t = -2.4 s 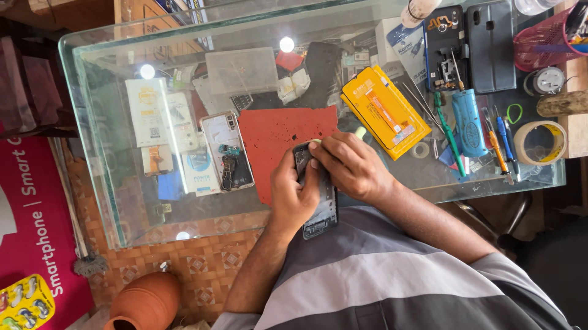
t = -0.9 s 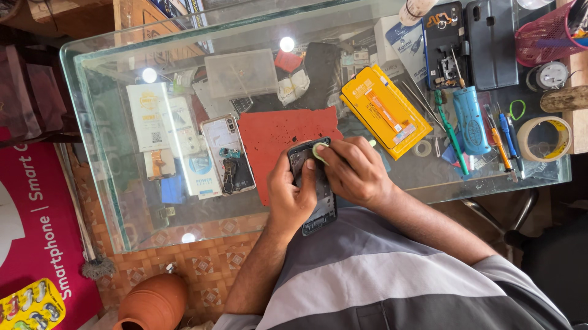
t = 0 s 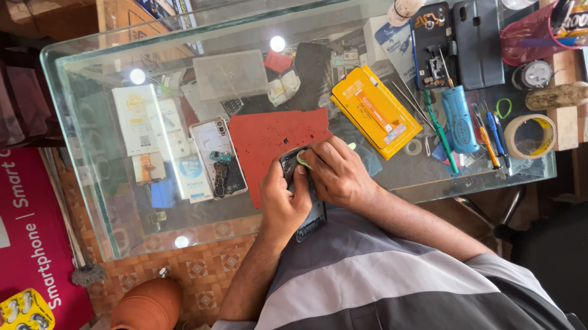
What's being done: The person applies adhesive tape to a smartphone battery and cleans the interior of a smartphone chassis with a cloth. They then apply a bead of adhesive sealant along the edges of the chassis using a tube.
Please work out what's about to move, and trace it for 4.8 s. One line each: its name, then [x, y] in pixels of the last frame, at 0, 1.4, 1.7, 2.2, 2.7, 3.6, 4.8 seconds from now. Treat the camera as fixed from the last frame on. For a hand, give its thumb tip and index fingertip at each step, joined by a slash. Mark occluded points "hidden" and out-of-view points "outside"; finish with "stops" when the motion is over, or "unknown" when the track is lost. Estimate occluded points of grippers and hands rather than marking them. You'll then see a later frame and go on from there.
smartphone chassis: [305, 194] [278, 149] [278, 149] [278, 149] [278, 149] [278, 149] [287, 156]
light green cloth: [304, 159] [430, 91] stops
yellow adhesive tube: hidden hidden [309, 174] [328, 165] [316, 181] [342, 144] [306, 125]
phone back cover with small circuit boards: [219, 158] [219, 158] [219, 158] [219, 158] [219, 158] [193, 159] [201, 163]
small white tube cap: hidden hidden [278, 169] hidden hidden hidden [209, 142]
left hand: [300, 166]/[299, 154] [316, 168]/[297, 140] [322, 170]/[316, 162] [323, 183]/[317, 157] [288, 169]/[288, 194] [220, 141]/[207, 124] [280, 135]/[276, 120]
right hand: [309, 168]/[303, 153] [474, 81]/[472, 57] [328, 177]/[325, 142] [343, 154]/[355, 154] [348, 184]/[318, 175] [351, 140]/[342, 138] [308, 130]/[306, 115]

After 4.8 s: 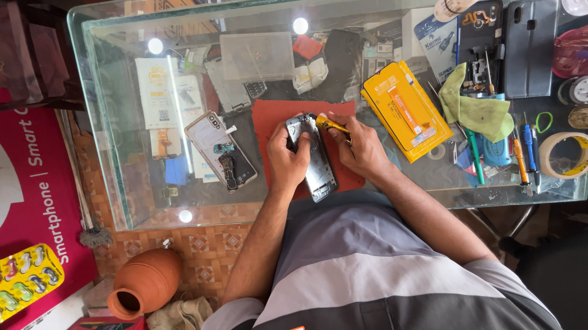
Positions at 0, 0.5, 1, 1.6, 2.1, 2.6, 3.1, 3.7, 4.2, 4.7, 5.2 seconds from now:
right hand: [333, 131]/[334, 116] [333, 131]/[333, 117] [337, 131]/[337, 119] [338, 131]/[337, 118] [338, 132]/[337, 119] [337, 133]/[337, 120] [340, 130]/[345, 116] [336, 127]/[336, 111] [338, 129]/[335, 113] [340, 132]/[336, 114] [348, 141]/[338, 117]

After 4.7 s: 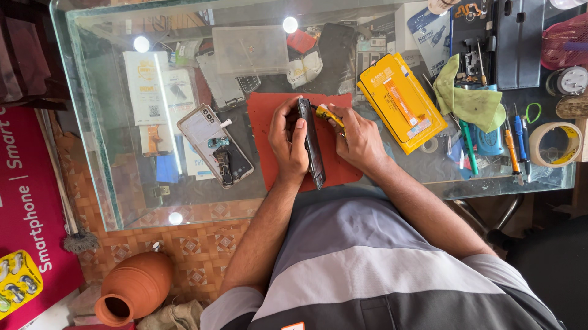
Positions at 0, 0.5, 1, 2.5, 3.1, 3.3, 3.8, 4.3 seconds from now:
smartphone chassis: [311, 144] [310, 143] [311, 143] [311, 142] [311, 143] [311, 143] [306, 141] [300, 135]
yellow adhesive tube: [330, 116] [332, 119] [333, 120] [335, 130] [336, 134] [336, 137] [353, 129] [326, 129]
left hand: [300, 120]/[297, 99] [300, 120]/[297, 98] [301, 120]/[298, 99] [300, 119]/[298, 98] [300, 119]/[297, 98] [300, 118]/[297, 97] [299, 122]/[286, 89] [293, 110]/[287, 83]
right hand: [337, 126]/[333, 107] [345, 135]/[334, 111] [339, 129]/[336, 111] [348, 145]/[337, 121] [350, 149]/[337, 126] [350, 152]/[337, 128] [351, 133]/[353, 114] [328, 134]/[326, 119]

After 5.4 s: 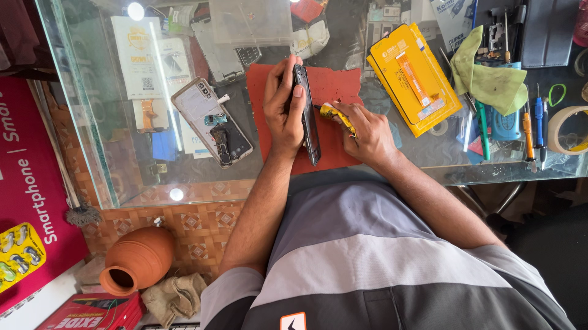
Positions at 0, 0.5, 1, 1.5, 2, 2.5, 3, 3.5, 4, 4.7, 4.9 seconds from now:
smartphone chassis: [307, 116] [307, 115] [307, 116] [308, 115] [308, 115] [308, 115] [309, 115] [309, 115] [309, 115] [304, 118] [293, 116]
yellow adhesive tube: [337, 116] [339, 123] [340, 128] [341, 132] [342, 137] [344, 142] [346, 148] [347, 153] [349, 158] [368, 151] [370, 136]
left hand: [299, 88]/[295, 58] [299, 87]/[295, 58] [300, 87]/[295, 57] [300, 87]/[295, 57] [300, 87]/[296, 58] [299, 87]/[295, 58] [299, 88]/[295, 59] [300, 87]/[296, 58] [300, 87]/[296, 59] [291, 94]/[277, 69] [283, 97]/[273, 110]
right hand: [353, 130]/[336, 104] [352, 133]/[338, 109] [354, 137]/[337, 114] [356, 142]/[338, 118] [357, 146]/[339, 125] [361, 150]/[339, 131] [363, 156]/[340, 136] [364, 162]/[341, 140] [360, 163]/[341, 145] [364, 153]/[356, 142] [365, 136]/[363, 117]

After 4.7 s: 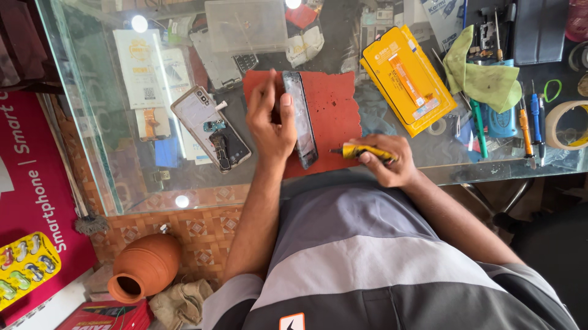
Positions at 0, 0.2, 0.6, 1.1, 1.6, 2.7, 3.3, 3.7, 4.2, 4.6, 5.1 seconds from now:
smartphone chassis: [300, 120] [291, 119] [288, 124] [296, 136] stops
yellow adhesive tube: [366, 151] [368, 136] [351, 126] [343, 124] [341, 125] [342, 130] [343, 133] [342, 133] [344, 139] [344, 143] [346, 147]
left hand: [287, 97]/[272, 73] [279, 100]/[271, 113] [285, 140]/[282, 137] [299, 156]/[294, 146] stops
right hand: [362, 154]/[354, 143] [362, 136]/[360, 118] [350, 129]/[352, 118] [348, 130]/[340, 111] [351, 136]/[340, 113] [354, 140]/[340, 116] [353, 144]/[339, 120] [350, 143]/[340, 121] [355, 149]/[341, 125] [356, 153]/[340, 128] [356, 155]/[342, 132]

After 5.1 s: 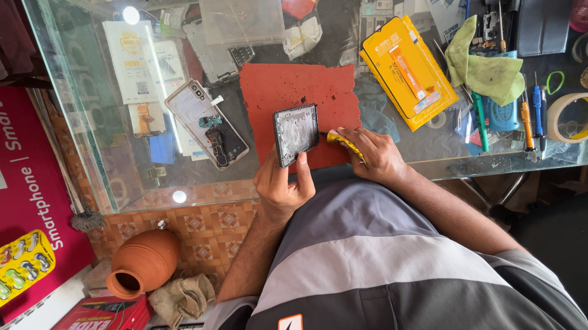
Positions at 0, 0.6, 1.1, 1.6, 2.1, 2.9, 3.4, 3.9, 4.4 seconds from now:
smartphone chassis: [296, 133] [294, 133] [278, 124] [270, 120] [268, 119] [274, 118] [278, 128] [262, 130] [267, 132]
yellow adhesive tube: [345, 142] [346, 148] [359, 144] [347, 155] [349, 157] [370, 146] [381, 112] [359, 113] [376, 123]
left hand: [301, 152]/[293, 140] [300, 152]/[291, 139] [278, 144]/[274, 134] [263, 138]/[262, 128] [263, 136]/[261, 126] [271, 136]/[266, 126] [205, 147]/[242, 117] [180, 160]/[221, 122] [202, 166]/[233, 128]
right hand: [356, 150]/[341, 128] [357, 156]/[340, 134] [358, 144]/[349, 135] [345, 162]/[332, 156] [349, 162]/[334, 159] [372, 147]/[356, 148] [393, 111]/[374, 110] [360, 120]/[348, 117] [383, 127]/[377, 118]

